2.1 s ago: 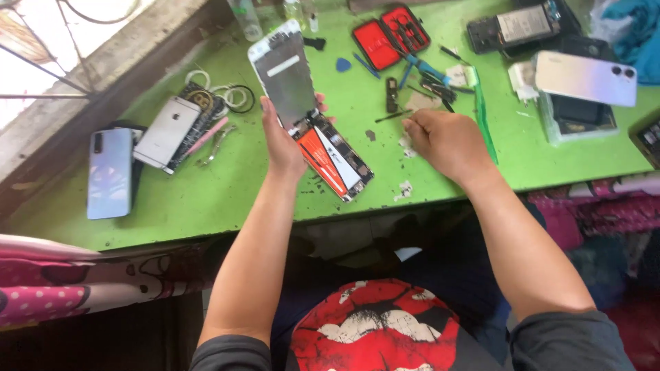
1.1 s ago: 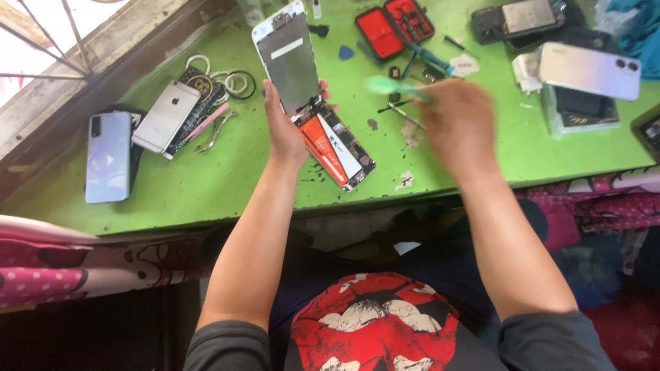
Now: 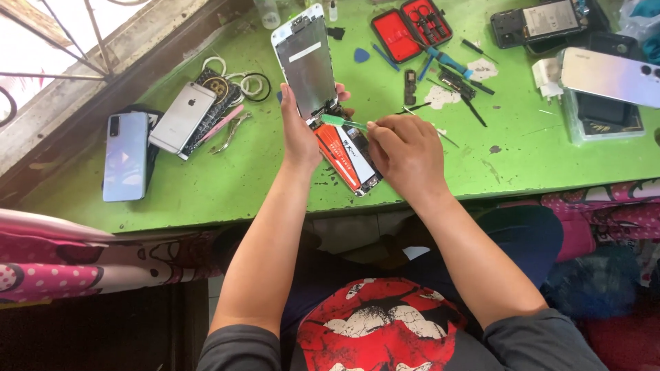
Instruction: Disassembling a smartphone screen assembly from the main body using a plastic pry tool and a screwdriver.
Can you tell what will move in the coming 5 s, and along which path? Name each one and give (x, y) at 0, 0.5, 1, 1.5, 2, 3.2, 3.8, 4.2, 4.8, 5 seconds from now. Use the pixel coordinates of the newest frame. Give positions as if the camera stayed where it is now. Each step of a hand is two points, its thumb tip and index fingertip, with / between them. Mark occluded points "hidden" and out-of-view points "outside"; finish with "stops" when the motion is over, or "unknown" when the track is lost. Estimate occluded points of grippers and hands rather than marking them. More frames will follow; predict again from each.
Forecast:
green toothbrush: (361, 127) (363, 128) (360, 133) (366, 128) (380, 123) (374, 120) (376, 124) (381, 135) (382, 128) (384, 135)
right hand: (372, 130)/(373, 133) (372, 131)/(373, 137) (369, 136)/(372, 141) (373, 133)/(376, 142) (387, 130)/(383, 128) (387, 133)/(379, 125) (388, 135)/(380, 128) (394, 143)/(385, 137) stops

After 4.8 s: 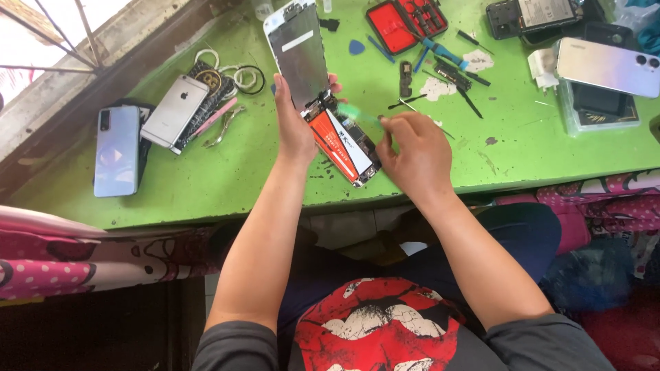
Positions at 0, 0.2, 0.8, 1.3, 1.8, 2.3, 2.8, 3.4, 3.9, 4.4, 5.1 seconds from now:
opened white smartphone with orange battery: (321, 104) (321, 102) (323, 106) (315, 104) (326, 127) (322, 133) (310, 102) (310, 52) (323, 49) (371, 57) (382, 58)
green toothbrush: (378, 122) (381, 129) (500, 87) (508, 95) stops
left hand: (279, 78)/(322, 65) (275, 76)/(322, 65) (276, 80)/(321, 66) (273, 79)/(306, 63) (243, 80)/(301, 59) (235, 80)/(290, 62) (222, 49)/(264, 45) (242, 2)/outside outside (351, 13)/(390, 10) (348, 42)/(377, 26)
right hand: (388, 133)/(383, 124) (388, 137)/(383, 128) (489, 78)/(494, 71) (302, 68)/outside (343, 58)/(333, 71) (360, 163)/(353, 163) (345, 128)/(317, 98) (349, 86)/(320, 53) (355, 91)/(327, 50) outside (410, 7)/outside

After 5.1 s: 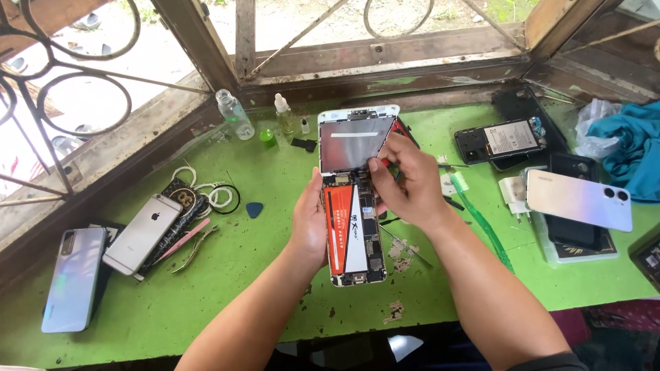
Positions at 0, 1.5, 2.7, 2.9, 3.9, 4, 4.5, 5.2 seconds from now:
opened white smartphone with orange battery: (353, 198) (350, 193) (336, 182) (336, 187) (338, 183) (337, 182) (321, 172) (317, 170)
left hand: (320, 177)/(350, 158) (315, 166)/(367, 162) (290, 158)/(350, 156) (292, 159)/(348, 154) (298, 158)/(351, 147) (293, 156)/(351, 149) (275, 151)/(328, 139) (272, 152)/(336, 147)
right hand: (376, 163)/(367, 136) (374, 161)/(380, 153) (358, 212)/(326, 179) (351, 221)/(320, 177) (340, 216)/(321, 178) (337, 217)/(321, 178) (367, 183)/(342, 160) (339, 172)/(332, 163)

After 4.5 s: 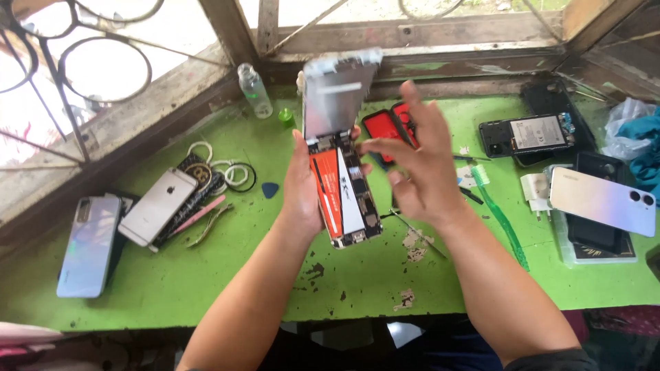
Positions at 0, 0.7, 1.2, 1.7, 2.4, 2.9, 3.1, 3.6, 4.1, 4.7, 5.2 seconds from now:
opened white smartphone with orange battery: (341, 157) (339, 155) (340, 157) (304, 140) (302, 136) (301, 135) (300, 136) (292, 135) (286, 133) (286, 134) (294, 135)
left hand: (297, 132)/(351, 123) (294, 133)/(360, 132) (297, 133)/(361, 133) (257, 123)/(311, 103) (252, 122)/(307, 104) (254, 121)/(302, 104) (250, 122)/(309, 106) (244, 122)/(299, 104) (239, 121)/(292, 102) (239, 122)/(292, 105) (247, 123)/(307, 108)
right hand: (392, 170)/(366, 146) (360, 158)/(354, 148) (360, 168)/(349, 148) (366, 170)/(358, 152) (342, 161)/(340, 163) (342, 162)/(330, 163) (342, 159)/(331, 162) (337, 175)/(344, 175) (327, 195)/(327, 198) (316, 205)/(311, 209) (312, 210)/(308, 208)

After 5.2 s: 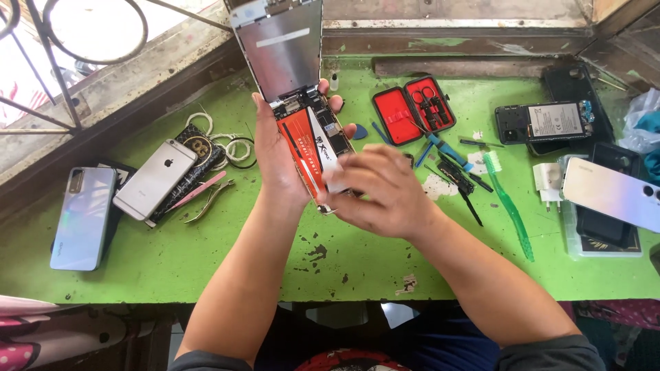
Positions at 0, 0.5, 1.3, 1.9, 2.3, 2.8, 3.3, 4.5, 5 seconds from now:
opened white smartphone with orange battery: (306, 113) (306, 113) (351, 142) (363, 151) (362, 146) (353, 141) (355, 143) (362, 148) (363, 140)
left hand: (256, 97)/(322, 84) (256, 96)/(325, 87) (306, 106)/(372, 106) (321, 114)/(379, 111) (319, 114)/(378, 113) (302, 109)/(365, 104) (307, 113)/(369, 115) (318, 125)/(368, 121) (320, 112)/(356, 101)
right hand: (322, 196)/(319, 193) (367, 163)/(348, 159) (386, 124)/(376, 140) (367, 135)/(371, 150) (369, 137)/(364, 151) (366, 147)/(370, 168) (390, 151)/(350, 141) (379, 156)/(361, 145) (395, 103)/(459, 21)

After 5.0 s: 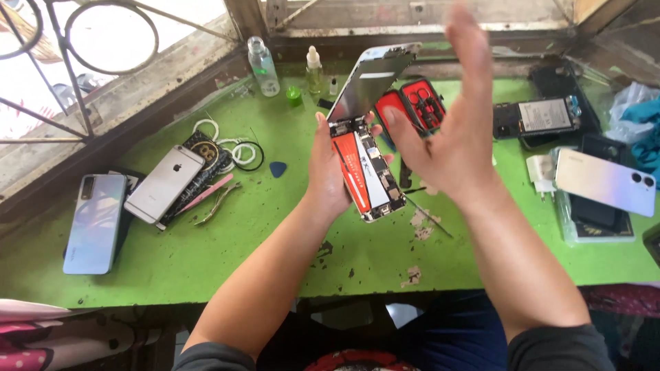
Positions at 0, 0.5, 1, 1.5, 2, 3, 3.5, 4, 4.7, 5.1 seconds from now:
opened white smartphone with orange battery: (361, 142) (357, 156) (335, 146) (343, 140) (346, 141) (351, 144) (360, 143) stops
left hand: (319, 117)/(352, 105) (301, 113)/(338, 109) (267, 115)/(312, 97) (313, 145)/(335, 98) (332, 162)/(346, 101) (347, 180)/(352, 113) (367, 183)/(362, 106) (370, 199)/(363, 102) (374, 198)/(359, 101) (370, 196)/(356, 102)
right hand: (390, 103)/(445, 27) (394, 140)/(383, 148) (357, 190)/(352, 145) (346, 190)/(349, 133) (348, 182)/(350, 132) (349, 179)/(355, 138) (350, 176)/(364, 127) (357, 184)/(362, 134) (357, 182)/(361, 136) (361, 179)/(361, 136)

